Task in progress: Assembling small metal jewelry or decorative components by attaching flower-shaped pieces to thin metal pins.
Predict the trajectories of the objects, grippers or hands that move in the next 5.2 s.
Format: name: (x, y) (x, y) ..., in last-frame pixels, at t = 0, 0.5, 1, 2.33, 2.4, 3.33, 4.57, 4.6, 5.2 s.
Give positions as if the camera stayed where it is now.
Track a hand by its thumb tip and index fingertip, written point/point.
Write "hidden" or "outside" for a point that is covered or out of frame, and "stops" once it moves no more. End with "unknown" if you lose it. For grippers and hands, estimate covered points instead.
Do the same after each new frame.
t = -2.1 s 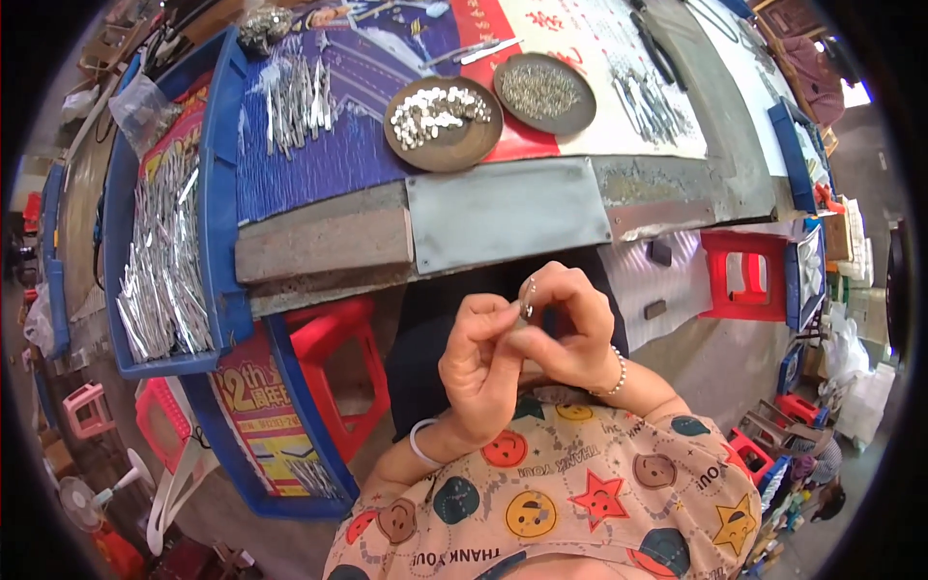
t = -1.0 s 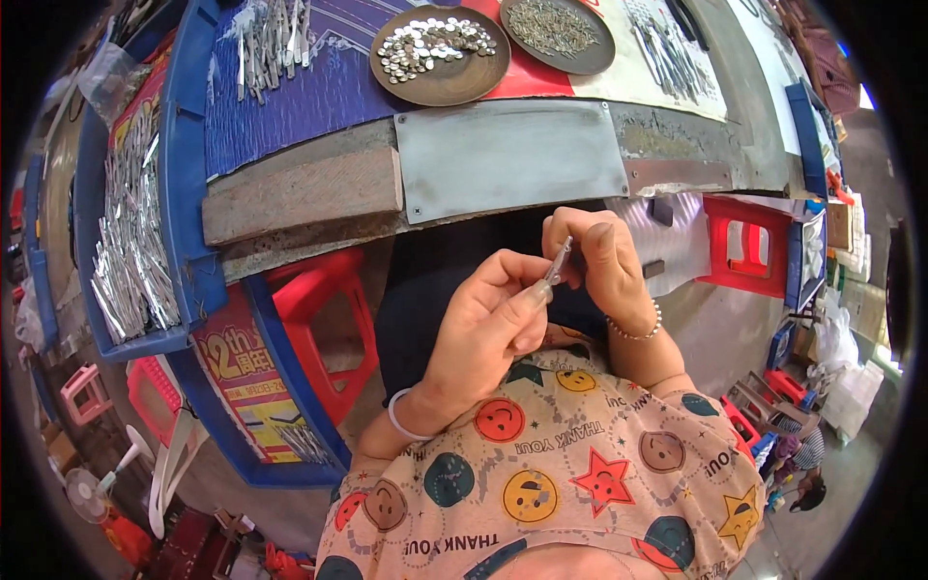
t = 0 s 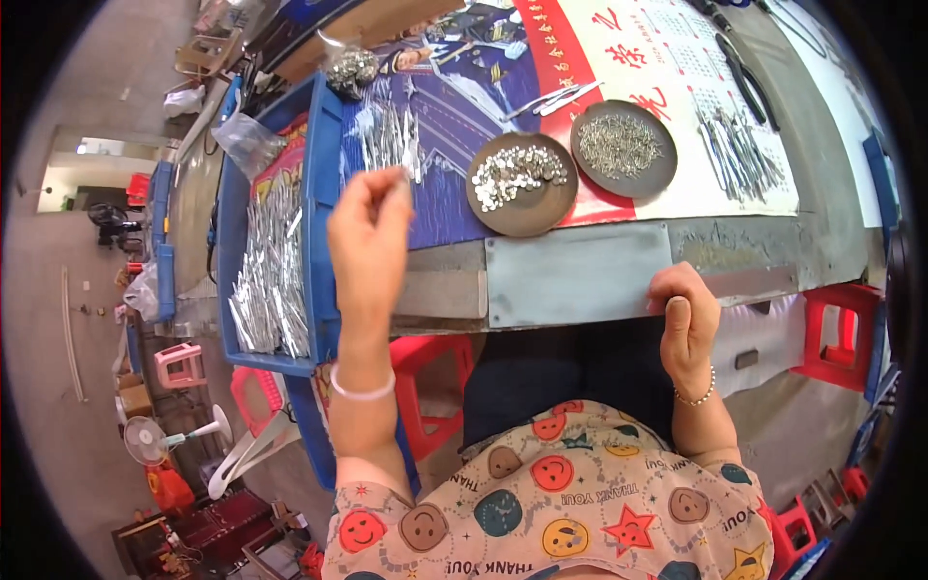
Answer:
slim silver metal tool handle: (557, 97) (557, 97) (557, 97) (524, 84) (508, 68) (555, 354) (561, 354) (561, 354) (578, 374)
left hand: (401, 185)/(405, 179) (355, 132)/(349, 133) (521, 85)/(513, 86) (528, 85)/(513, 87) (511, 65)/(498, 68) (549, 368)/(561, 355) (545, 352)/(560, 360) (545, 352)/(560, 360) (563, 390)/(564, 394)
right hand: (674, 295)/(659, 295) (645, 313)/(648, 306) (628, 317)/(641, 310) (649, 273)/(654, 274) (657, 255)/(662, 254) (631, 116)/(639, 116) (571, 337)/(579, 342) (571, 336)/(579, 342) (569, 385)/(583, 379)

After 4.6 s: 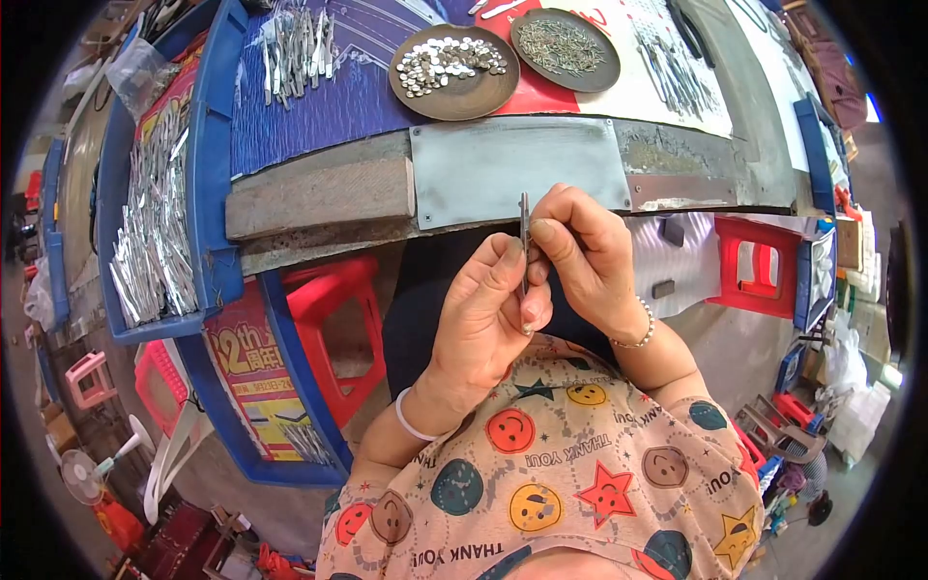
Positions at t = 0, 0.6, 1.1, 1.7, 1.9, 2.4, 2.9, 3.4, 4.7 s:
slim silver metal tool handle: (523, 246) (550, 266) (553, 265) (560, 282) (566, 291) (516, 290) (479, 291) (481, 288) (538, 254)
left hand: (503, 246)/(520, 256) (537, 286)/(535, 293) (540, 281)/(545, 293) (537, 296)/(538, 307) (547, 313)/(546, 319) (504, 306)/(525, 287) (466, 310)/(484, 291) (475, 304)/(488, 287) (530, 283)/(538, 246)
right hand: (530, 227)/(539, 236) (545, 277)/(556, 272) (560, 269)/(563, 270) (558, 292)/(565, 277) (559, 312)/(549, 291) (519, 133)/(502, 116) (488, 95)/(476, 82) (499, 120)/(495, 113) (545, 276)/(559, 265)

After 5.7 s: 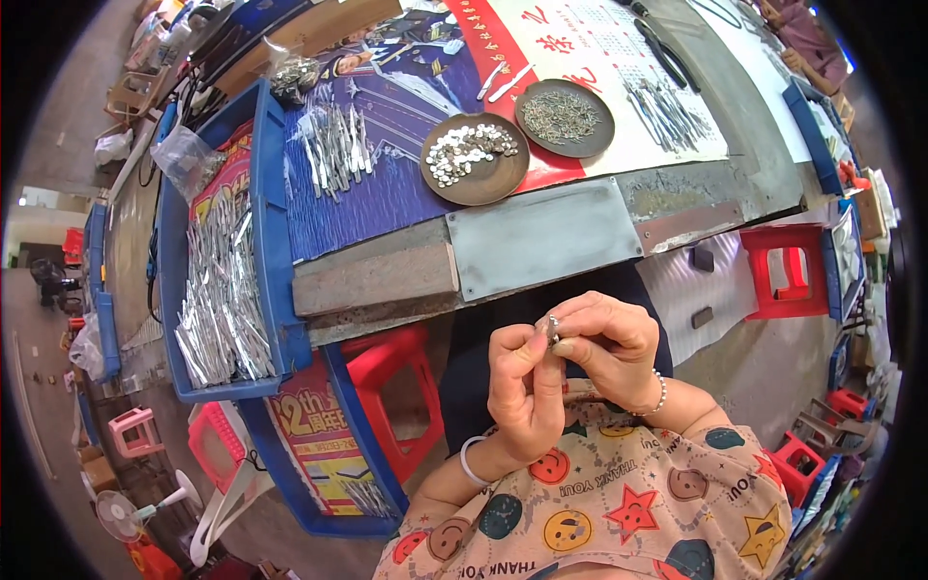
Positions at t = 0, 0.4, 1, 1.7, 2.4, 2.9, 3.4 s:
slim silver metal tool handle: (552, 333) (562, 327) (552, 316) (556, 316) (568, 314) (556, 315) (595, 316)
left hand: (553, 356)/(547, 337) (561, 356)/(557, 337) (553, 345)/(547, 311) (552, 339)/(556, 310) (563, 338)/(568, 316) (554, 343)/(551, 321) (579, 348)/(579, 332)
right hand: (553, 346)/(556, 332) (556, 339)/(561, 328) (586, 312)/(575, 306) (581, 330)/(579, 317) (570, 329)/(579, 318) (559, 329)/(559, 317) (595, 323)/(594, 326)

